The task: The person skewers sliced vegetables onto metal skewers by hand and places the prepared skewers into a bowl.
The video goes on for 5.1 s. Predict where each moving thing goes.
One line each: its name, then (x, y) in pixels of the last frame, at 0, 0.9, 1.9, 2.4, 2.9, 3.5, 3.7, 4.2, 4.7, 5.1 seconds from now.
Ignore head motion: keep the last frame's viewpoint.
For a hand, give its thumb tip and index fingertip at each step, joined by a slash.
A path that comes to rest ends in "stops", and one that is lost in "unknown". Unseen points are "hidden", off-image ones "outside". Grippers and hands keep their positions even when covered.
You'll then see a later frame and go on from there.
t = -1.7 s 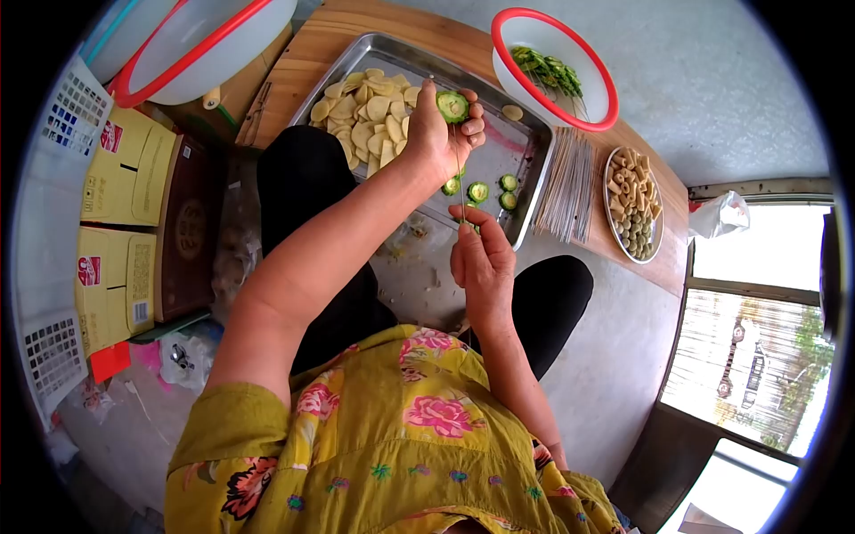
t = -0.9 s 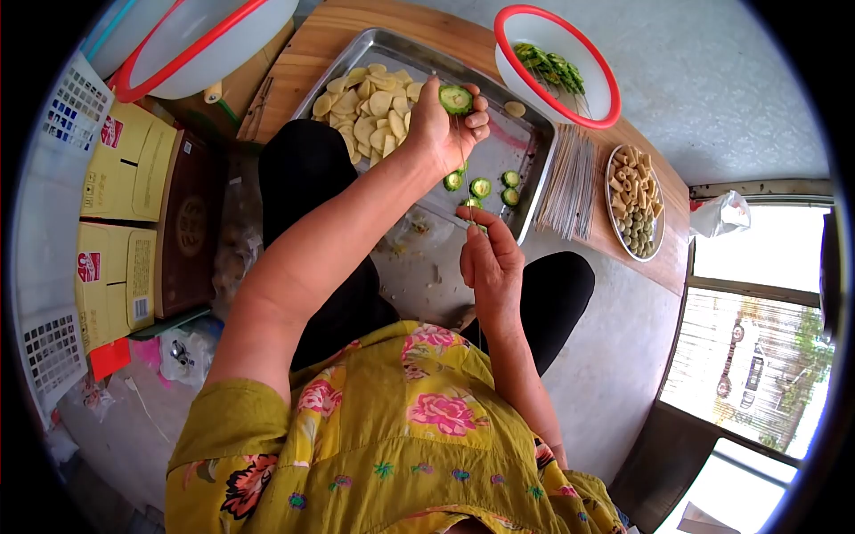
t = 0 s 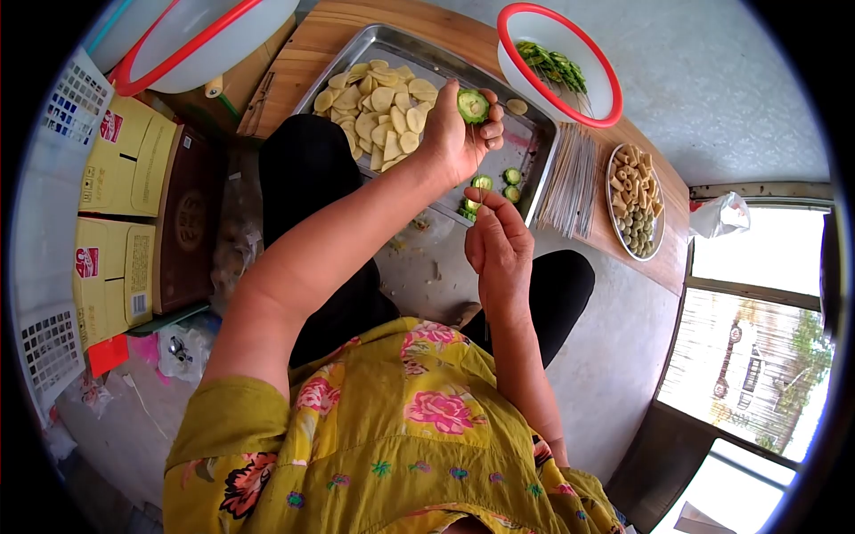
thin metal skewer: (478, 180) (470, 170) (535, 197) (537, 247) (538, 248) (520, 222) (524, 212) (502, 200) stops
green bitter gourd slice: (472, 105) (463, 95) (541, 168) (543, 223) (544, 224) (522, 189) (527, 179) (503, 168) stops
green bitter gourd slice: (482, 183) (482, 183) (482, 183) (496, 193) (499, 184) (516, 118) (511, 110) (499, 105) stops
left hand: (454, 82)/(492, 101) (450, 77)/(483, 89) (488, 106)/(489, 116) (483, 183)/(498, 181) (483, 188)/(496, 183) (495, 100)/(516, 109) (489, 89)/(512, 103) (477, 86)/(507, 98) stops
right hand: (485, 207)/(468, 196) (472, 192)/(457, 182) (538, 217)/(524, 207) (534, 266)/(524, 257) (536, 267)/(526, 259) (520, 246)/(505, 236) (523, 236)/(509, 226) (505, 225)/(488, 219) stops

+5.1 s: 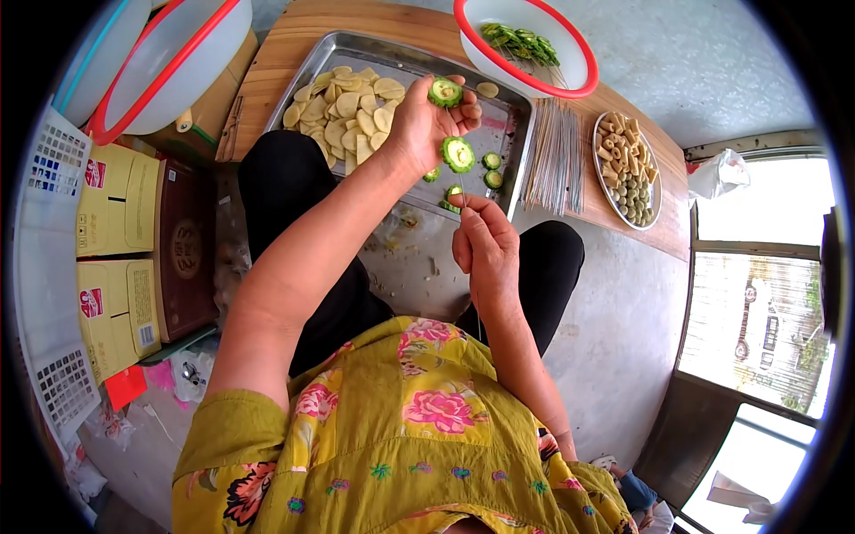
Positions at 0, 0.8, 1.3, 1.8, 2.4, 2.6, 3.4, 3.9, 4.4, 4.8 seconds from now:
thin metal skewer: (464, 187) (459, 186) (460, 186) (457, 178) (457, 173) (458, 171) (451, 164) stops
green bitter gourd slice: (457, 155) (454, 154) (455, 154) (450, 145) (450, 140) (452, 138) (448, 130) (450, 125) (455, 131) (450, 124)
right hand: (468, 210)/(452, 203) (462, 211)/(451, 204) (463, 209)/(451, 203) (457, 201)/(444, 194) (461, 196)/(447, 190) (460, 195)/(446, 187) (453, 185)/(441, 179) (453, 178)/(443, 174) stops

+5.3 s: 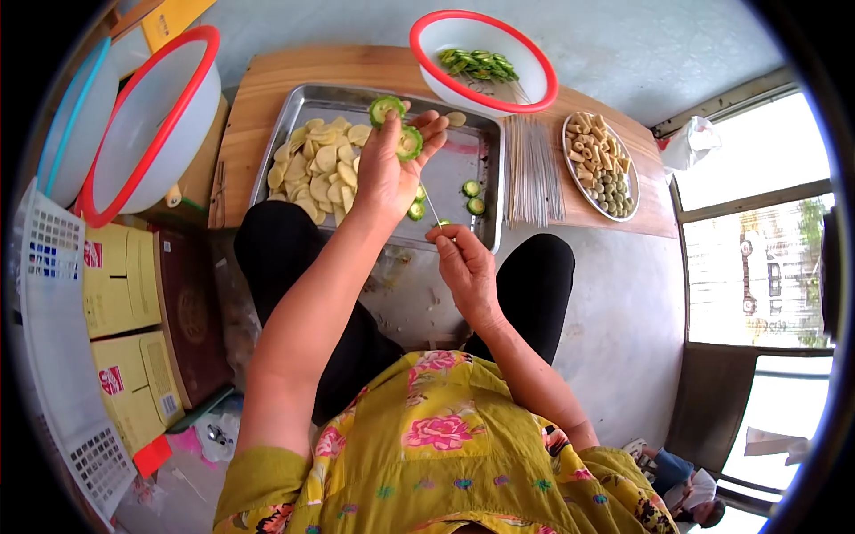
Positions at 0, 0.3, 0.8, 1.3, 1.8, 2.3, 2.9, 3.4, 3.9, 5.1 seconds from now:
thin metal skewer: (430, 203) (466, 155) (524, 65) (509, 81) (497, 74) hidden hidden hidden hidden hidden
green bitter gourd slice: (407, 143) (446, 104) (507, 42) (494, 62) hidden hidden hidden hidden hidden hidden
green bitter gourd slice: (387, 111) (432, 79) (498, 32) (485, 54) hidden hidden hidden hidden hidden hidden
thin metal skewer: hidden hidden hidden hidden hidden hidden hidden hidden (525, 200) (500, 205)
left hand: (388, 110)/(412, 108) (372, 116)/(387, 113) (394, 108)/(415, 107) (391, 106)/(417, 108) (400, 118)/(421, 119) (428, 151)/(439, 153) (425, 144)/(438, 145) (443, 160)/(454, 162) (441, 157)/(453, 161) (441, 176)/(439, 171)
right hand: (440, 241)/(433, 241) (479, 194)/(469, 195) (533, 80)/(529, 86) (522, 76)/(524, 77) (509, 70)/(506, 58) (327, 314)/(315, 274) (528, 225)/(529, 230) (522, 211)/(530, 215) (528, 216)/(525, 224) (502, 224)/(490, 226)

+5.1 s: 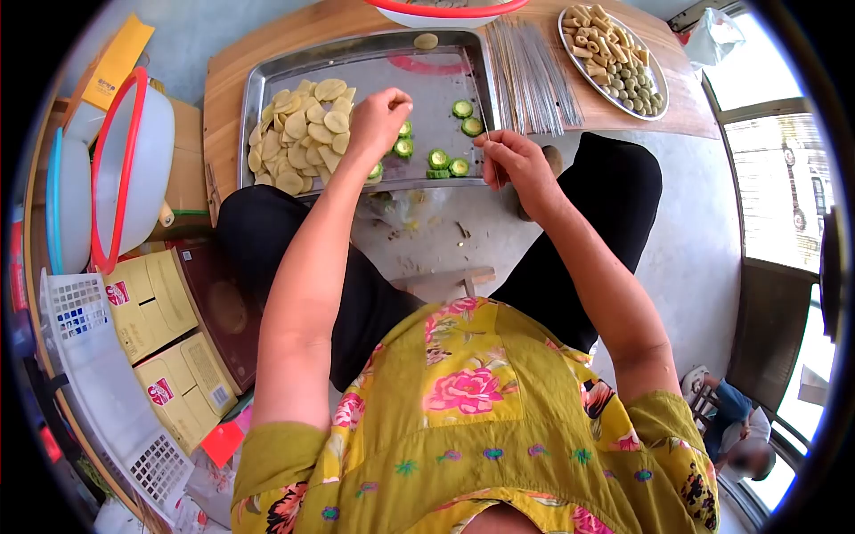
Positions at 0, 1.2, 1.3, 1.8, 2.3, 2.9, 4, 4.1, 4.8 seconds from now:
thin metal skewer: (481, 120) (501, 74) (475, 104) (412, 155) hidden hidden (407, 158) stops
green bitter gourd slice: (472, 127) (430, 88) (388, 77) (348, 81) (352, 82) (352, 82) (353, 86) stops
left hand: (411, 106)/(409, 101) (433, 104)/(434, 87) (386, 83)/(393, 66) (325, 81)/(350, 68) (332, 80)/(361, 69) (332, 81)/(360, 69) (334, 88)/(358, 71) (336, 88)/(360, 72) (332, 92)/(353, 77)
right hand: (488, 142)/(475, 147) (520, 123)/(501, 127) (490, 143)/(469, 143) (435, 181)/(413, 181) unknown

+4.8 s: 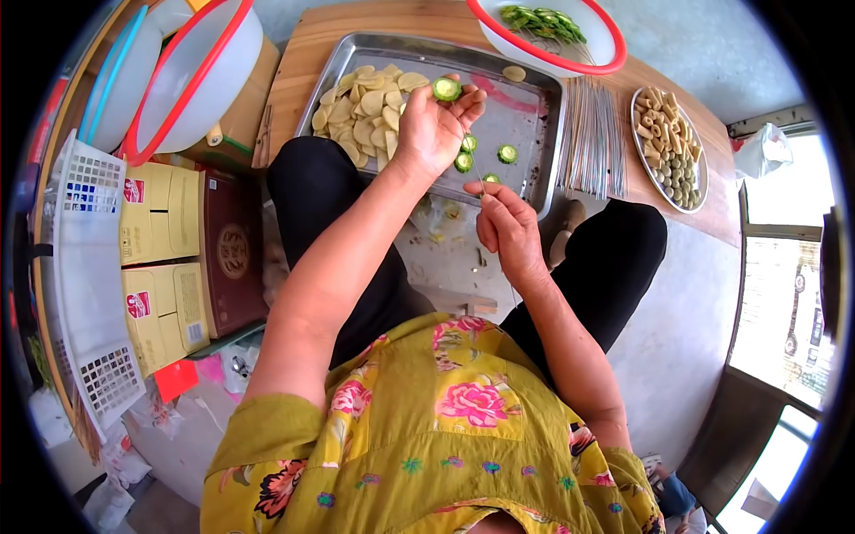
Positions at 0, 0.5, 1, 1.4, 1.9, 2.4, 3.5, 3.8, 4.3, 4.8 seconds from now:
thin metal skewer: (476, 171) (480, 164) (474, 165) (476, 164) (485, 157) (568, 143) (537, 168) (499, 179) (492, 182) (491, 181)
green bitter gourd slice: (446, 89) (457, 100) (452, 101) (457, 101) (476, 117) (566, 115) (533, 140) (489, 152) (481, 155) (480, 155)
green bitter gourd slice: (508, 154) (508, 154) (508, 154) (508, 154) (508, 154) (508, 154) (496, 93) (441, 87) (448, 89) (450, 91)
left hand: (432, 85)/(457, 80) (442, 93)/(471, 90) (435, 89)/(471, 86) (444, 90)/(478, 91) (465, 105)/(499, 110) (467, 108)/(476, 113) (491, 85)/(501, 85) (426, 79)/(448, 79) (429, 80)/(458, 83) (432, 81)/(460, 82)
right hand: (487, 197)/(467, 191) (488, 190)/(470, 183) (483, 193)/(464, 186) (486, 192)/(467, 186) (493, 176)/(473, 171) (567, 156)/(549, 148) (543, 183)/(524, 183) (510, 196)/(491, 198) (500, 198)/(482, 201) (499, 198)/(480, 200)

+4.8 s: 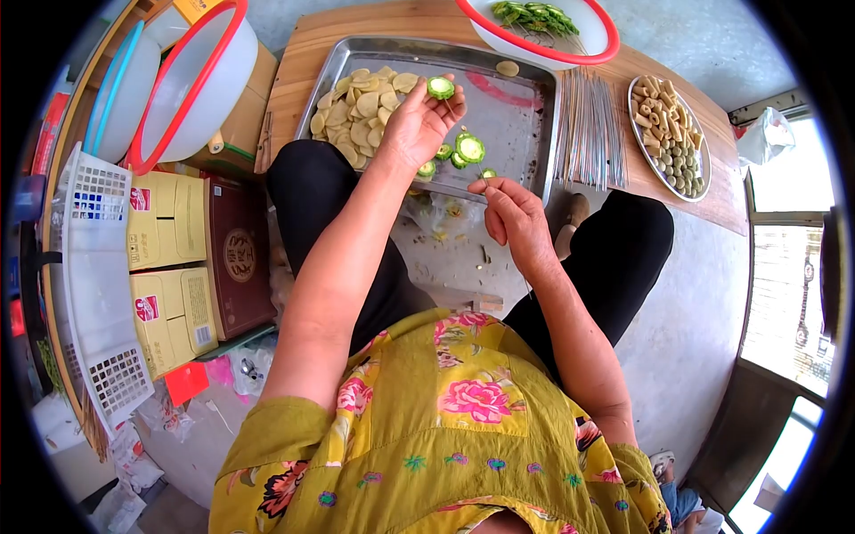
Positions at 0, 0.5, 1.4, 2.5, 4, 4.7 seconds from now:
green bitter gourd slice: (441, 88) (435, 90) (441, 92) (453, 94) (460, 111) (453, 109)
left hand: (421, 80)/(450, 79) (418, 83)/(443, 82) (424, 83)/(450, 83) (436, 85)/(465, 84) (449, 102)/(479, 102) (441, 98)/(471, 98)
right hand: (491, 190)/(472, 193) (491, 189)/(473, 193) (485, 190)/(469, 192) (491, 184)/(472, 185) (482, 173)/(465, 174) (482, 169)/(466, 176)

